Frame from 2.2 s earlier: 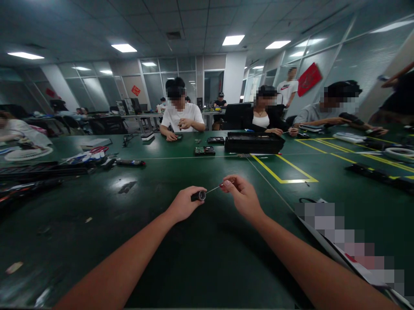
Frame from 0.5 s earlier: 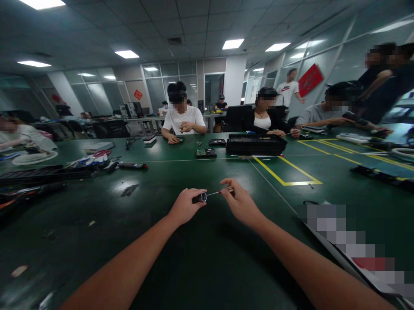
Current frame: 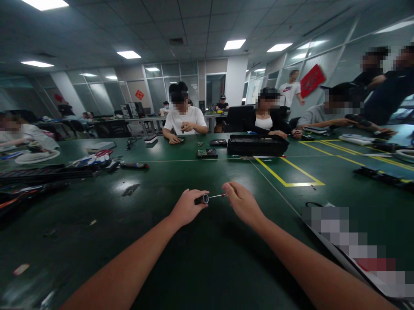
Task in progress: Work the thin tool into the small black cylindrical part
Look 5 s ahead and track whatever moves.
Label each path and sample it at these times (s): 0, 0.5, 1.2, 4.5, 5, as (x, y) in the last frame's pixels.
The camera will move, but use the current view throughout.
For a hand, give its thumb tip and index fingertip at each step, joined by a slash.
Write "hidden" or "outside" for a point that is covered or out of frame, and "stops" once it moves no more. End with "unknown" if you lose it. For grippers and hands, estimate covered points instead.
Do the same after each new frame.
thin screwdriver with red handle: (222, 195) (227, 191) (228, 188) stops
right hand: (226, 187)/(222, 190) (233, 179)/(231, 186) stops

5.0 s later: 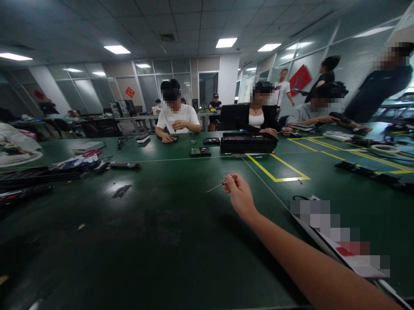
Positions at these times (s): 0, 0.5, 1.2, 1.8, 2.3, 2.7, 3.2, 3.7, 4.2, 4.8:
thin screwdriver with red handle: (221, 183) (220, 185) (214, 187) (211, 189) (211, 190) (213, 194) stops
right hand: (227, 176)/(224, 181) (223, 177)/(220, 181) (219, 182)/(215, 182) (216, 184)/(214, 189) (214, 188)/(215, 193) (215, 187)/(211, 186) (215, 187)/(212, 183) (215, 188)/(214, 185) (217, 187)/(213, 184) (218, 183)/(214, 186)

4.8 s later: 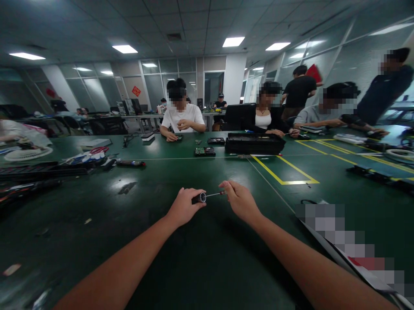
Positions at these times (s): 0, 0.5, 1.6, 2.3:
right hand: (224, 184)/(219, 187) (223, 187)/(218, 184) (230, 178)/(227, 185) (224, 183)/(223, 189)

